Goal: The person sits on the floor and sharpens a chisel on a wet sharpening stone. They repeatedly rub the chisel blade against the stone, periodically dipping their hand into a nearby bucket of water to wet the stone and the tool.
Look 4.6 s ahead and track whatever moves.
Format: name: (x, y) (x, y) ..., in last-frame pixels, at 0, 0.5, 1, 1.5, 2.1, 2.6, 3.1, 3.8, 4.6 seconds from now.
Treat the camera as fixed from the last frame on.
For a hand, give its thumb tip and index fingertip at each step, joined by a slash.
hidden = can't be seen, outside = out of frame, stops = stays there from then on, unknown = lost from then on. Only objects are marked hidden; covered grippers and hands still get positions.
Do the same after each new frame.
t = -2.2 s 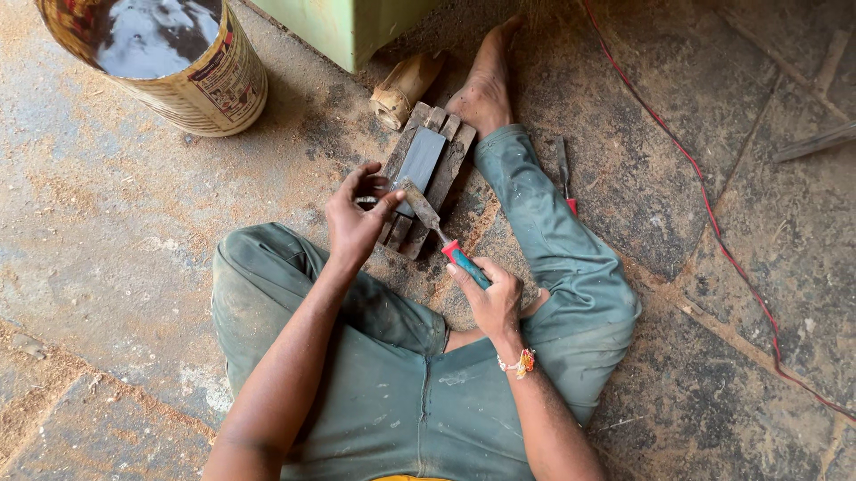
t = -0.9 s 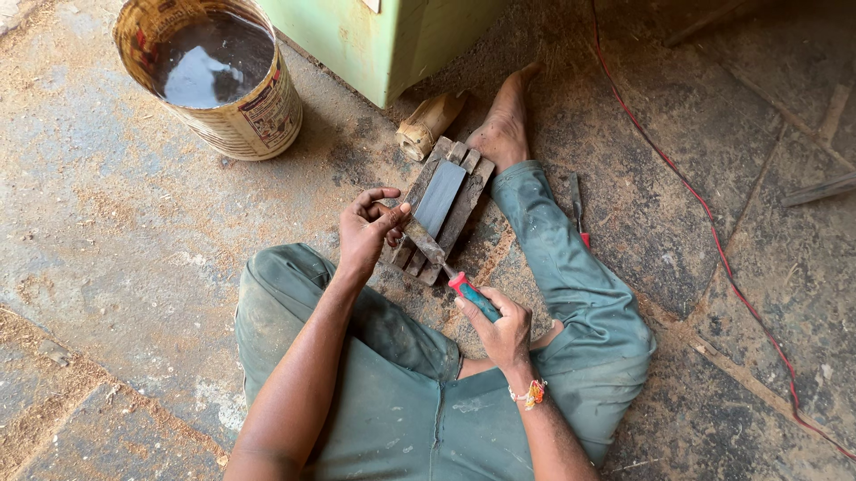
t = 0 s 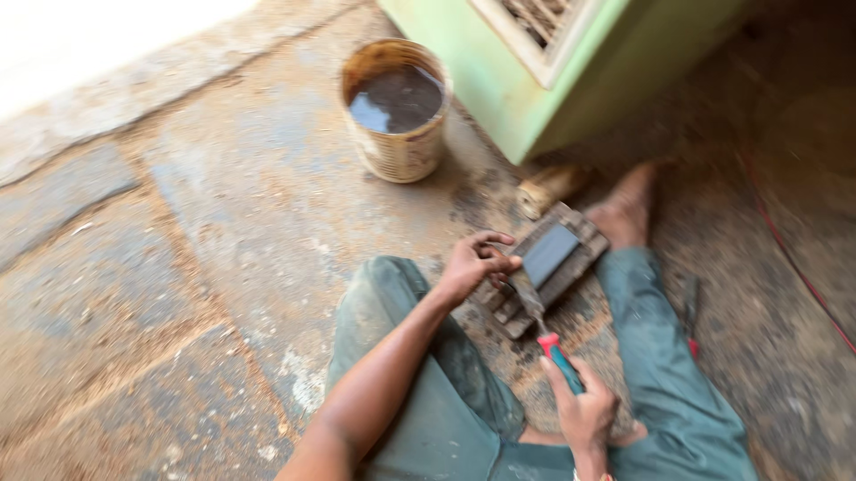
chisel with teal and red handle: (543, 330) (545, 327) (589, 329) (605, 333) (595, 328) (557, 318) (561, 317) (570, 307) (522, 359)
left hand: (515, 261)/(511, 242) (510, 256)/(511, 238) (532, 232)/(527, 219) (570, 226)/(563, 172) (519, 296)/(506, 259) (534, 302)/(531, 256) (537, 327)/(549, 264) (540, 296)/(561, 243) (492, 340)/(516, 288)
right hand: (550, 363)/(562, 361) (548, 359)/(561, 361) (566, 359)/(587, 353) (580, 361)/(604, 359) (572, 356)/(594, 354) (547, 343)/(568, 329) (556, 346)/(574, 324) (563, 282)/(559, 254) (516, 339)/(518, 311)

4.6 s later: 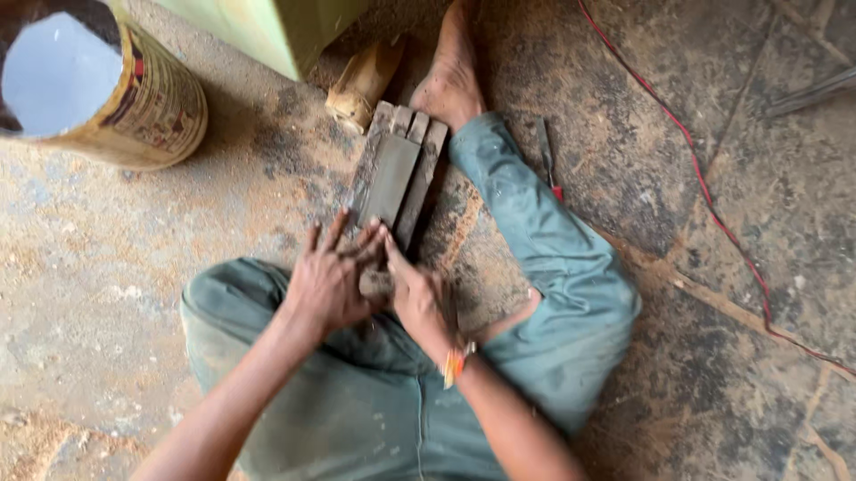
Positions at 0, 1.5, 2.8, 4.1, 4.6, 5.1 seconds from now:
chisel with teal and red handle: (416, 289) (420, 275) (436, 193) (431, 231) (423, 227) (431, 223)
left hand: (379, 288)/(379, 221) (387, 292)/(368, 218) (413, 205)/(398, 144) (404, 234)/(402, 173) (393, 222)/(393, 163) (391, 238)/(380, 178)
right hand: (404, 271)/(394, 241) (406, 256)/(380, 231) (408, 179)/(396, 153) (424, 217)/(413, 182) (416, 212)/(400, 182) (406, 200)/(391, 176)

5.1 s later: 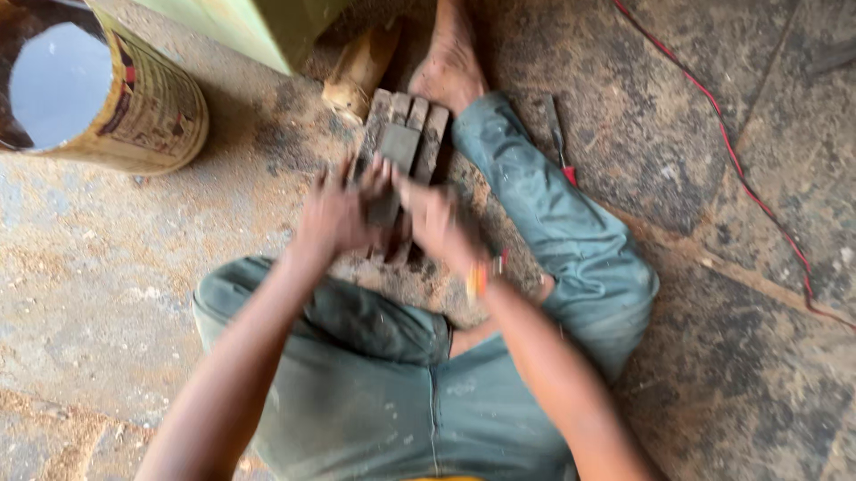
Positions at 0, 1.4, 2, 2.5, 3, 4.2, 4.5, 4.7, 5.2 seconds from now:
chisel with teal and red handle: (439, 216) (432, 271) (436, 248) (431, 255) (433, 259) (447, 179) (432, 271) (443, 192) (447, 200)
left hand: (399, 234)/(385, 171) (390, 279)/(387, 209) (412, 247)/(405, 184) (404, 257)/(403, 187) (394, 272)/(376, 207) (413, 199)/(389, 139) (393, 281)/(380, 211) (410, 189)/(400, 138) (414, 204)/(413, 141)
right hand: (411, 194)/(394, 170) (409, 243)/(400, 212) (424, 235)/(414, 200) (420, 239)/(411, 209) (408, 238)/(389, 208) (413, 157)/(398, 135) (411, 243)/(392, 211) (421, 169)/(407, 145) (430, 178)/(420, 148)

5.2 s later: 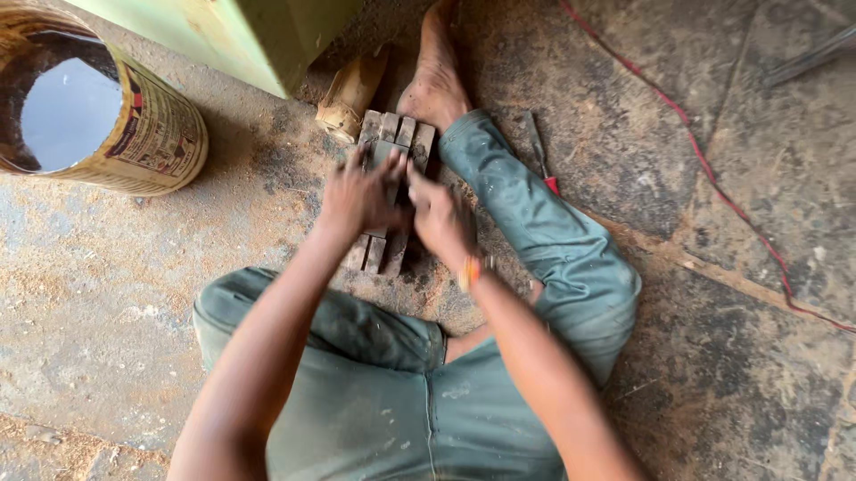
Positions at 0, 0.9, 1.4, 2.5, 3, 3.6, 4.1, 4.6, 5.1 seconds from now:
chisel with teal and red handle: (436, 212) (425, 276) (424, 279) (425, 252) (424, 248) (429, 228) (425, 241) (426, 247) (420, 255)
left hand: (405, 218)/(403, 159) (394, 292)/(376, 229) (388, 295)/(367, 232) (394, 258)/(386, 201) (401, 253)/(397, 191) (406, 233)/(397, 170) (394, 255)/(385, 185) (400, 257)/(381, 196) (386, 272)/(370, 207)
right hand: (420, 193)/(409, 164) (407, 260)/(388, 235) (403, 265)/(379, 240) (411, 235)/(396, 205) (409, 224)/(400, 197) (415, 218)/(407, 194) (410, 227)/(396, 198) (411, 230)/(393, 205) (398, 234)/(382, 213)

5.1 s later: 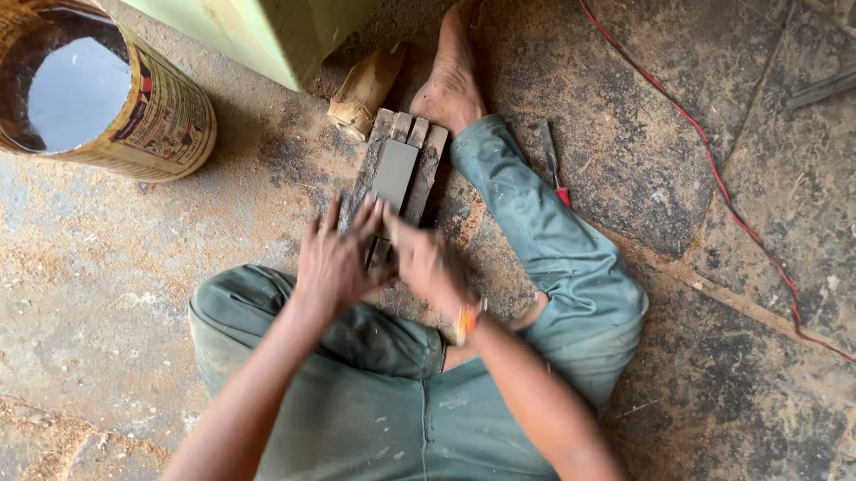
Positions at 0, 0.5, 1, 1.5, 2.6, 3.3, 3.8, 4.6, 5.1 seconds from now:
chisel with teal and red handle: (424, 258) (419, 271) (424, 284) (424, 291) (439, 251) (446, 197) (437, 203) (440, 320) (442, 324)
left hand: (389, 273)/(377, 206) (388, 283)/(369, 218) (388, 291)/(377, 226) (391, 292)/(388, 226) (389, 282)/(377, 213) (412, 206)/(400, 142) (410, 196)/(408, 143) (416, 250)/(408, 233) (405, 242)/(404, 253)
right hand: (404, 236)/(389, 213) (398, 255)/(385, 225) (406, 262)/(394, 230) (408, 261)/(402, 228) (415, 234)/(392, 214) (418, 176)/(406, 153) (416, 177)/(405, 148) (442, 290)/(416, 295) (440, 295)/(418, 306)

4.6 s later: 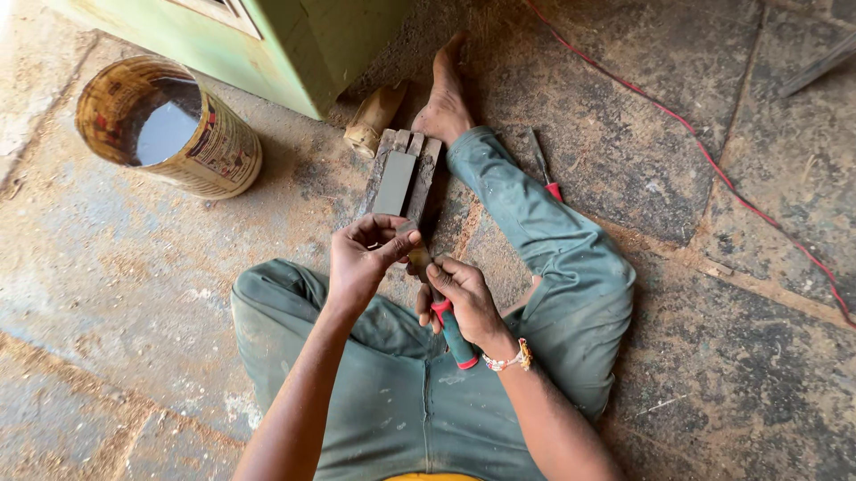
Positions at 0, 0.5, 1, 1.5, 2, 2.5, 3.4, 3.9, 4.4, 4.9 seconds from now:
chisel with teal and red handle: (436, 297) (435, 297) (408, 254) (431, 229) (418, 231) (419, 236) (473, 203) (467, 205) (454, 214) (440, 230)
grey rectangular sharpening stone: (393, 187) (393, 187) (393, 187) (393, 187) (393, 187) (393, 187) (394, 194) (385, 155) (384, 217) (392, 192)
left hand: (410, 235)/(406, 224) (397, 223)/(400, 236) (358, 185)/(356, 189) (164, 128)/(149, 127) (297, 152)/(309, 150) (422, 250)/(410, 212) (413, 159)/(377, 128) (401, 152)/(353, 108) (390, 252)/(350, 227) (401, 229)/(365, 204)
right hand: (433, 267)/(415, 276) (432, 271)/(415, 284) (417, 305)/(434, 295) (436, 281)/(449, 287) (425, 278)/(440, 287) (425, 281)/(443, 285) (456, 250)/(462, 256) (456, 252)/(463, 263) (449, 258)/(456, 266) (446, 271)/(460, 277)

